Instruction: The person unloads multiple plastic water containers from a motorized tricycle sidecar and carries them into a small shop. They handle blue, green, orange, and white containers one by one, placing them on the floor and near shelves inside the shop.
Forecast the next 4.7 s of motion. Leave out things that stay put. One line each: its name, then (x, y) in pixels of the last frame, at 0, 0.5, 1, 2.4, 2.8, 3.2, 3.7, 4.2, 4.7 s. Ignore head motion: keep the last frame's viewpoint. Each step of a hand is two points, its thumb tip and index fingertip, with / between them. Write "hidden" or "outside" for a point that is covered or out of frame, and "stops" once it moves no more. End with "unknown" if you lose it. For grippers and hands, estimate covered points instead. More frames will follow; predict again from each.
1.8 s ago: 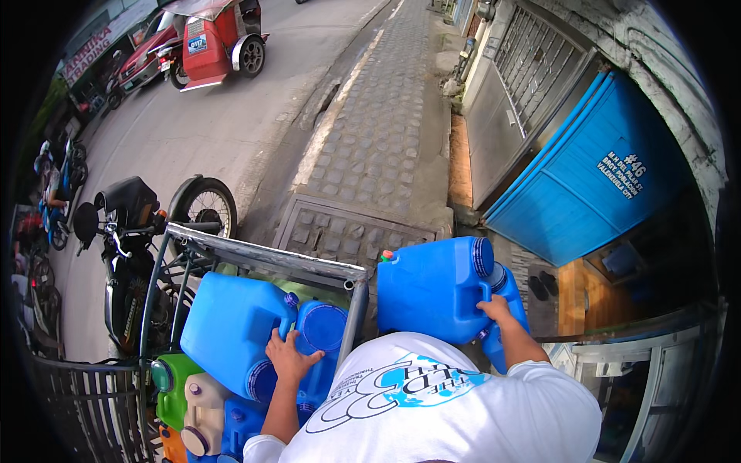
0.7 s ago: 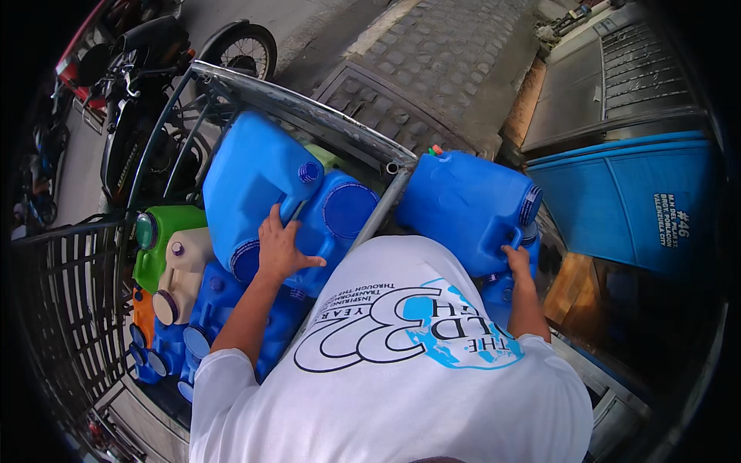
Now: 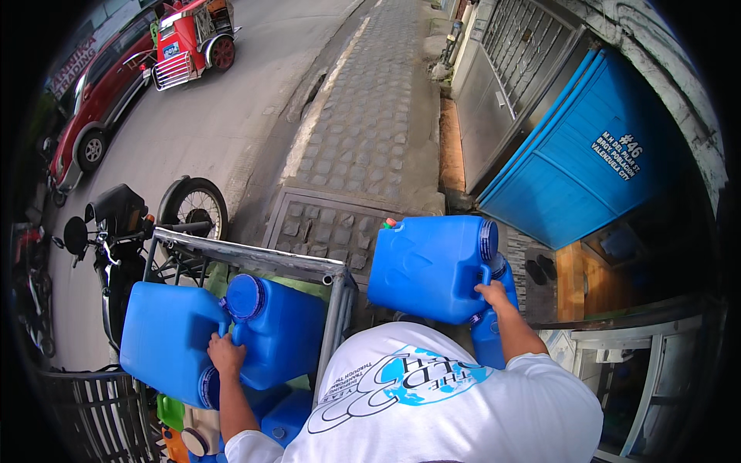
blue water container with spigot and droplet embossing: (431, 269) (461, 243) (525, 199) (602, 244) (609, 248) (616, 250) (607, 260) (596, 261) (591, 259)
blue water container: (491, 330) (507, 310) (549, 271) (628, 267) (629, 278) (632, 274) (627, 276) (609, 293) (596, 293)
blue water container: (174, 341) (217, 329) (246, 92) (518, 218) (541, 221) (559, 231) (565, 243) (572, 250) (576, 255)
blue water container: (276, 330) (83, 337) hidden (504, 209) (539, 219) (569, 238) (574, 251) (581, 250) (581, 250)
left hand: (240, 349)/(230, 343) (109, 338)/(99, 335) (164, 61)/(148, 65) (507, 209)/(498, 206) (539, 218)/(528, 215) (566, 230)/(556, 227) (570, 241)/(561, 239) (576, 247)/(569, 244) (578, 250)/(572, 247)
right hand: (477, 287)/(482, 290) (499, 270)/(500, 273) (552, 232)/(550, 237) (619, 255)/(620, 257) (624, 260)/(624, 263) (625, 261)/(624, 263) (615, 270)/(615, 272) (605, 276)/(604, 281) (602, 276)/(601, 281)

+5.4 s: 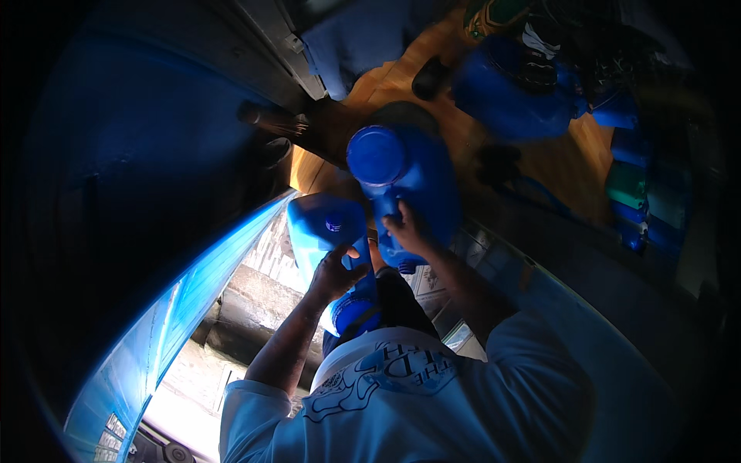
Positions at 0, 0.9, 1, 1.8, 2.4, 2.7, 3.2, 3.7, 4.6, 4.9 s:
blue water container: (405, 188) (457, 155) (451, 154) (444, 162) hidden hidden hidden hidden hidden hidden
blue water container: (330, 255) (404, 138) (405, 121) (390, 122) hidden hidden hidden hidden hidden hidden
left hand: (367, 270)/(355, 252) (426, 142)/(419, 121) (399, 159)/(396, 122) (324, 269)/(325, 270) (301, 418)/(309, 416) (331, 410)/(343, 406) (291, 455)/(294, 451) outside outside outside
right hand: (384, 219)/(393, 203) (468, 162)/(471, 160) (456, 164)/(464, 160) (422, 220)/(427, 222) (287, 233)/(288, 226) (271, 365)/(265, 357) (254, 431)/(253, 427) outside/(245, 461) outside outside

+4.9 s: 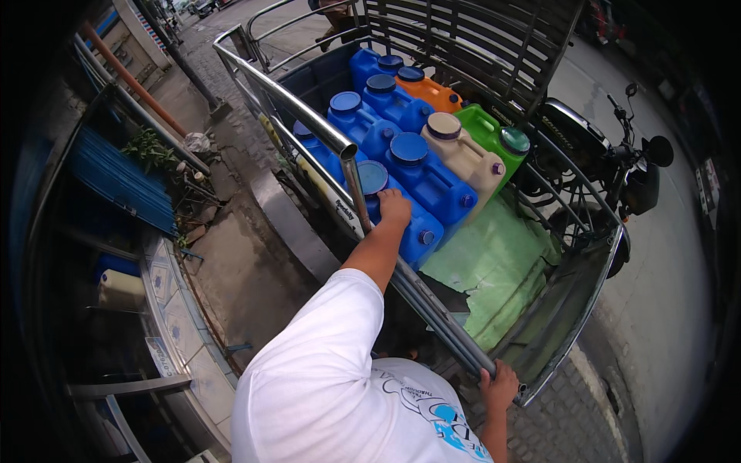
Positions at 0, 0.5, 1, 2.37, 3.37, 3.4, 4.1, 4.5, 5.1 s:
blue water container with light blue lid: (399, 220) (444, 261) (440, 273) (624, 304) outside outside (355, 460) (373, 462) (378, 450)
blue water container marked Gardonia: (432, 185) (432, 185) (424, 193) (692, 215) outside outside outside outside (463, 457)
cream water container: (465, 157) (465, 157) (465, 157) (465, 157) (460, 178) (459, 177) (495, 246) stops
green water container: (496, 139) (496, 139) (496, 139) (496, 139) (496, 139) (496, 139) (496, 139) (486, 157) (474, 168)
left hand: (403, 208)/(401, 204) (477, 268)/(483, 257) (434, 167)/(434, 174) (670, 367)/(675, 279) (475, 148)/(471, 140) (474, 148)/(474, 139) (509, 254)/(513, 243) (508, 141)/(521, 131) (491, 153)/(487, 142)
right hand: (482, 372)/(498, 363) (479, 292)/(495, 260) (441, 279)/(447, 256) (638, 291)/(640, 269) outside outside outside outside outside

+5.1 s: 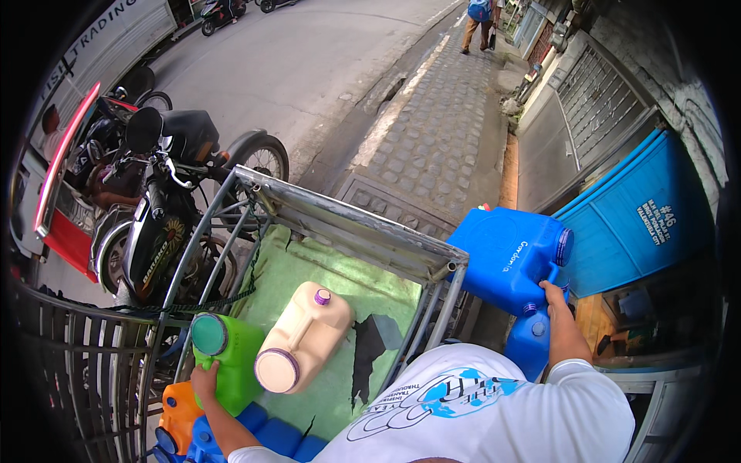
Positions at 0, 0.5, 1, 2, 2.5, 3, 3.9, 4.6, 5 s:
blue water container with light blue lid: (530, 338) (531, 347) (534, 347) (547, 339) (574, 324) (603, 301) (624, 325) (634, 330) (620, 344)
blue water container marked Gardonia: (509, 259) (512, 269) (511, 281) (528, 280) (575, 260) (632, 279) (643, 309) (646, 317) (633, 329)
cream water container: (304, 336) (304, 336) (315, 347) (347, 382) (426, 159) (496, 181) (560, 253) (586, 280) (595, 297)
green water container: (229, 361) (184, 307) (343, 265) (345, 209) (465, 100) (531, 178) (586, 273) (599, 302) (601, 308)
left hand: (214, 365)/(203, 368) (146, 342)/(144, 336) (265, 333)/(263, 326) (289, 315)/(279, 302) (421, 61)/(392, 62) (513, 140)/(500, 143) (583, 255)/(577, 254) (599, 287)/(596, 286) (603, 296)/(601, 295)
right hand: (541, 283)/(540, 286) (540, 297)/(540, 300) (537, 302)/(537, 303) (546, 308)/(545, 311) (574, 303)/(570, 305) (633, 305)/(631, 307) (641, 330)/(639, 331) (642, 338)/(641, 338) (623, 348)/(622, 349)

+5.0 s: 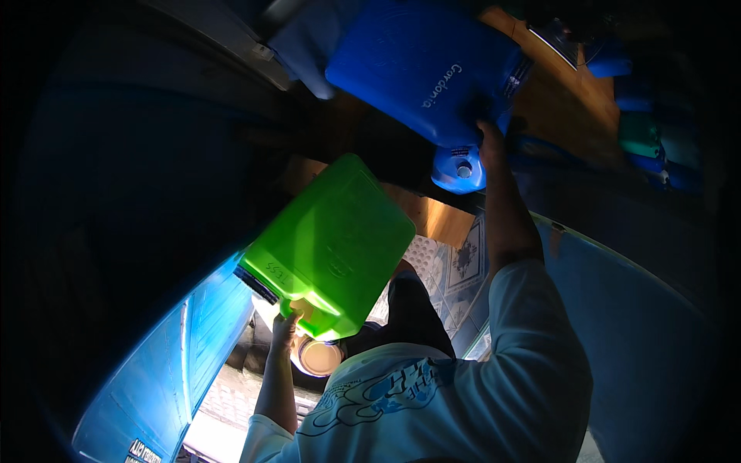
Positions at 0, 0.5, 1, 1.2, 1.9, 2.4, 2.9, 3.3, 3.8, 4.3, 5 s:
blue water container with light blue lid: (461, 164) (474, 154) (452, 141) (452, 141) hidden hidden hidden hidden hidden hidden hidden
blue water container marked Gardonia: (426, 72) (432, 106) (409, 106) (409, 106) hidden hidden hidden hidden hidden hidden hidden
cream water container: (307, 341) (328, 301) (336, 279) (332, 282) (383, 122) (363, 111) (365, 107) (365, 107) hidden hidden hidden
green water container: (330, 247) (342, 184) (324, 173) (327, 169) (456, 119) (431, 121) (424, 126) (424, 126) hidden hidden hidden
left hand: (300, 312)/(298, 313) (306, 257)/(305, 255) (317, 240)/(315, 236) (320, 240)/(317, 234) (378, 92)/(381, 91) (386, 161)/(376, 135) (338, 280)/(325, 265) (273, 403)/(273, 400) (364, 428)/(373, 425) (365, 430)/(372, 424) (380, 425)/(391, 421)
right hand: (480, 122)/(477, 115) (435, 138)/(446, 142) (347, 222)/(347, 207) (307, 244)/(318, 223) (459, 127)/(470, 116) (439, 154)/(447, 132) (427, 249)/(432, 243) (365, 262)/(368, 254) (249, 342)/(245, 334) (258, 410)/(254, 404) (285, 427)/(281, 422)

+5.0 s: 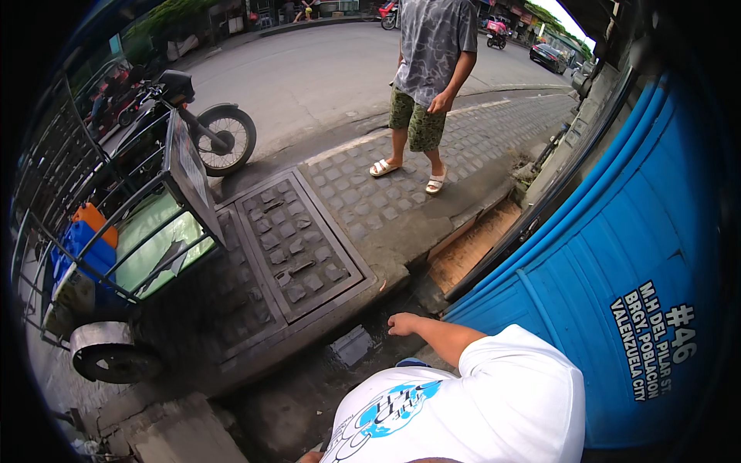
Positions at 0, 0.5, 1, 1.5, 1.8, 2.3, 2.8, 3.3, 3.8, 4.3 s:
blue water container with dark blue lid: (72, 264) (72, 264) (72, 264) (72, 264) (72, 264) (72, 264) (72, 264) (72, 264) (68, 289) (86, 267)
left hand: (328, 439)/(318, 443) (335, 453)/(326, 459) (334, 453)/(327, 458) (335, 454)/outside (320, 433)/(320, 445) (244, 355)/(247, 370) (171, 370)/(177, 383) (181, 398)/(192, 408) (173, 389)/(181, 392) (122, 344)/(128, 357)
right hand: (391, 335)/(391, 328) (413, 340)/(414, 332) (400, 336)/(401, 327) (371, 305)/(376, 299) (252, 207)/(249, 199) (159, 192)/(156, 186) (157, 185)/(162, 183) (89, 252)/(91, 251) (66, 289)/(68, 285) (100, 251)/(101, 246)

